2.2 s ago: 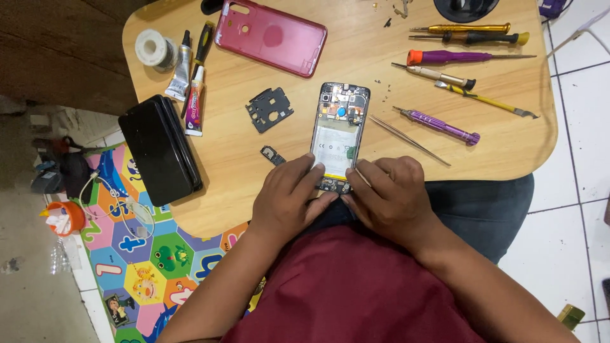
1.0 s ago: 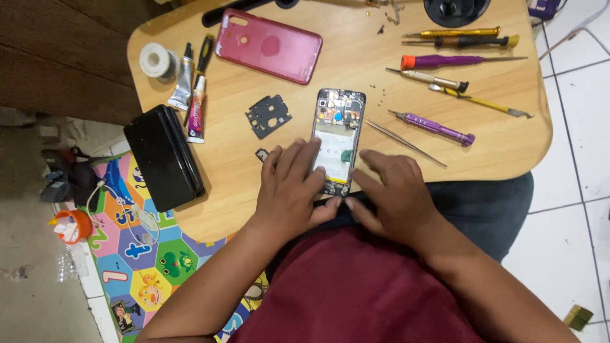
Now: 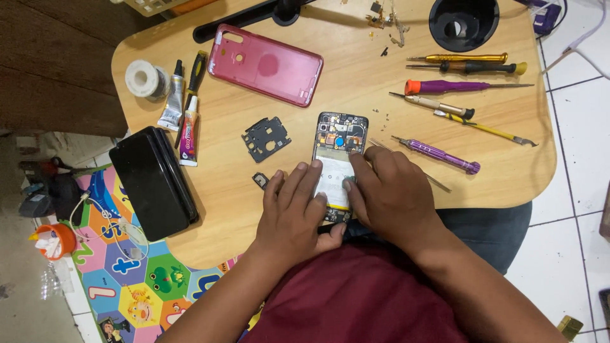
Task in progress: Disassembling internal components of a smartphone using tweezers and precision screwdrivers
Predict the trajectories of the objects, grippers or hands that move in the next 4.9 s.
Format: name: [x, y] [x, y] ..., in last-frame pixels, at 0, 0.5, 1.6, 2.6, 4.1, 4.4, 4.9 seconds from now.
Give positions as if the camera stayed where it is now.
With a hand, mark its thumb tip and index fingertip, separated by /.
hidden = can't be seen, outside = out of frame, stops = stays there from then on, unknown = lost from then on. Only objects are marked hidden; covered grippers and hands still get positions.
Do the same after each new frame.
right hand: [349, 179]/[352, 152] [343, 183]/[345, 153] [358, 173]/[355, 149] [348, 173]/[349, 149] [352, 175]/[349, 149] [367, 184]/[368, 172] [355, 203]/[359, 190]

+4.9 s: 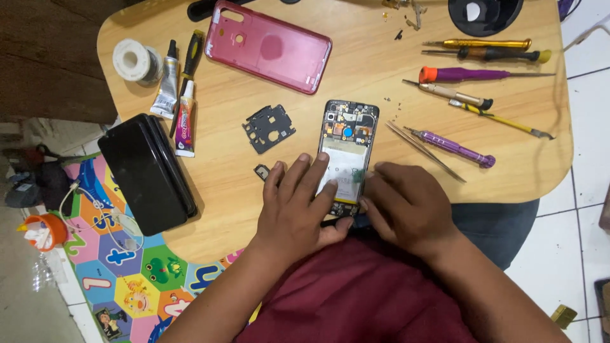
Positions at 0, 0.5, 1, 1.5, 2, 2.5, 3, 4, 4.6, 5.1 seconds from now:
small black speaker cover: [262, 172] [262, 172] [262, 172] [262, 172] [262, 172] [262, 172] [262, 172] [262, 172] [266, 183] [266, 189]
left hand: [351, 213]/[334, 181] [340, 222]/[335, 183] [344, 223]/[336, 183] [345, 219]/[335, 183] [344, 220]/[334, 186] [344, 221]/[337, 181] [349, 218]/[337, 183] [327, 214]/[317, 196] [280, 192]/[256, 157] [279, 197]/[257, 164]
right hand: [364, 195]/[367, 181] [366, 196]/[351, 178] [358, 205]/[345, 176] [356, 205]/[347, 177] [347, 204]/[352, 178] [350, 206]/[350, 177] [373, 204]/[374, 195] [376, 204]/[375, 197] [368, 198]/[371, 193] [372, 199]/[378, 190]

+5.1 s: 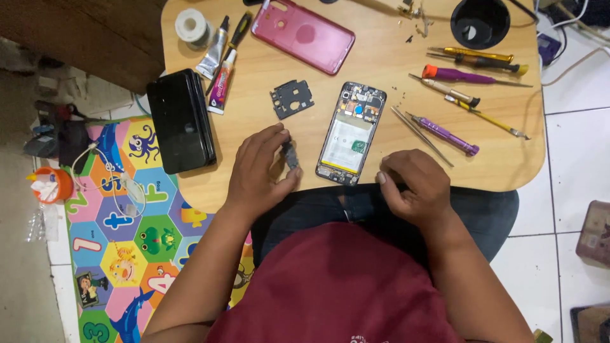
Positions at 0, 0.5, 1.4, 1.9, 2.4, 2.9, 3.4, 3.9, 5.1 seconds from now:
small black speaker cover: [290, 155] [328, 176] [389, 169] [358, 183] [344, 179] [345, 176] [338, 176] [338, 175] [344, 178]
left hand: [297, 168]/[287, 132] [340, 196]/[322, 147] [317, 187]/[315, 165] [335, 180]/[339, 167] [330, 178]/[329, 157] [323, 176]/[320, 155] [320, 179]/[321, 171] [324, 176]/[325, 172] [336, 191]/[342, 173]
right hand: [379, 169]/[383, 164] [354, 193]/[354, 191] [402, 170]/[409, 163] [372, 191]/[383, 169] [363, 187]/[360, 187] [367, 182]/[362, 183] [349, 182]/[349, 182] [350, 181]/[346, 177] [353, 182]/[353, 180]

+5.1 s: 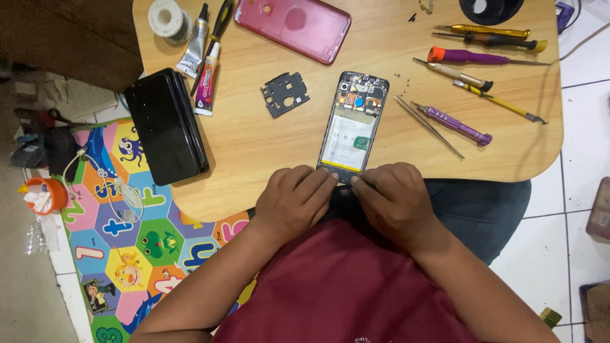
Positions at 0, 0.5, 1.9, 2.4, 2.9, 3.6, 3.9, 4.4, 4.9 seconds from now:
purple metal precision screwdriver: [455, 125] [455, 125] [434, 154] [455, 154] [481, 138] [491, 151] [487, 150] [479, 146] [486, 137]
left hand: [334, 191]/[340, 173] [344, 192]/[348, 176] [341, 181]/[344, 174] [341, 180]/[343, 173] [338, 181]/[343, 170] stops
right hand: [352, 181]/[351, 180] [431, 143]/[430, 143] [427, 146]/[440, 134] [455, 142]/[458, 140] [495, 133]/[503, 115] [492, 134]/[506, 125] [486, 136]/[500, 124] [482, 136]/[488, 124] [489, 139]/[491, 125]

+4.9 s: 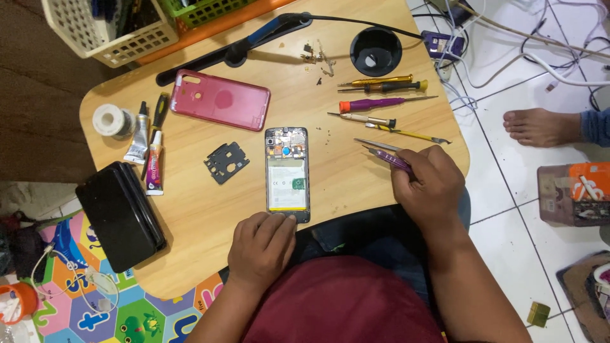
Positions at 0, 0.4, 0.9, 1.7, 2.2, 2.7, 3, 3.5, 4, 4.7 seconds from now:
purple metal precision screwdriver: [396, 162] [397, 160] [396, 160] [397, 159] [410, 152] [411, 153] [414, 151] [424, 162] [410, 159] [409, 159]
left hand: [292, 229]/[292, 216] [293, 228]/[293, 216] [293, 228]/[293, 216] [291, 229]/[289, 222] [306, 164]/[306, 157] [321, 153]/[322, 148] [271, 133]/[273, 124] [247, 213]/[245, 203] [316, 149]/[314, 149] [322, 147]/[317, 146]
right hand: [405, 162]/[401, 151] [407, 160]/[402, 151] [405, 162]/[401, 152] [395, 162]/[402, 151] [400, 157]/[414, 146] [401, 156]/[414, 145] [413, 159]/[427, 147] [419, 172]/[423, 165] [404, 162]/[408, 153] [402, 161]/[406, 153]

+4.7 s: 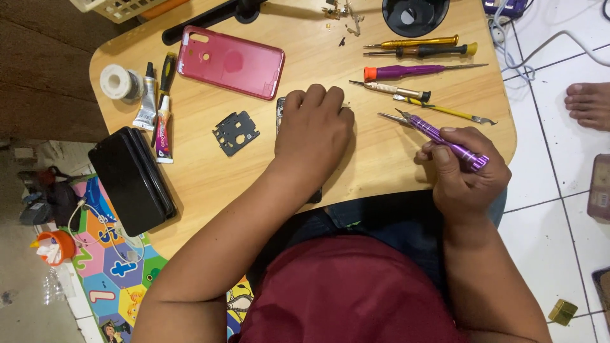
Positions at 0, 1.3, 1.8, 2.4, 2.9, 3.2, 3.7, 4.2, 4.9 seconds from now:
purple metal precision screwdriver: [446, 141] [374, 236] [338, 236] [339, 236] [352, 231] [342, 234] [343, 234] [342, 234] [371, 238]
left hand: [343, 121]/[339, 120] [290, 169]/[295, 167] [296, 182]/[304, 182] [300, 188]/[304, 185] [300, 194]/[300, 189] [299, 191]/[298, 189] [300, 192]/[302, 187] [301, 192]/[302, 189] [286, 202]/[313, 195]
right hand: [438, 143]/[444, 134] [366, 247]/[374, 237] [337, 249]/[340, 248] [337, 249]/[339, 246] [351, 245]/[353, 236] [341, 243]/[343, 243] [343, 243]/[344, 244] [342, 242]/[343, 245] [373, 256]/[377, 234]

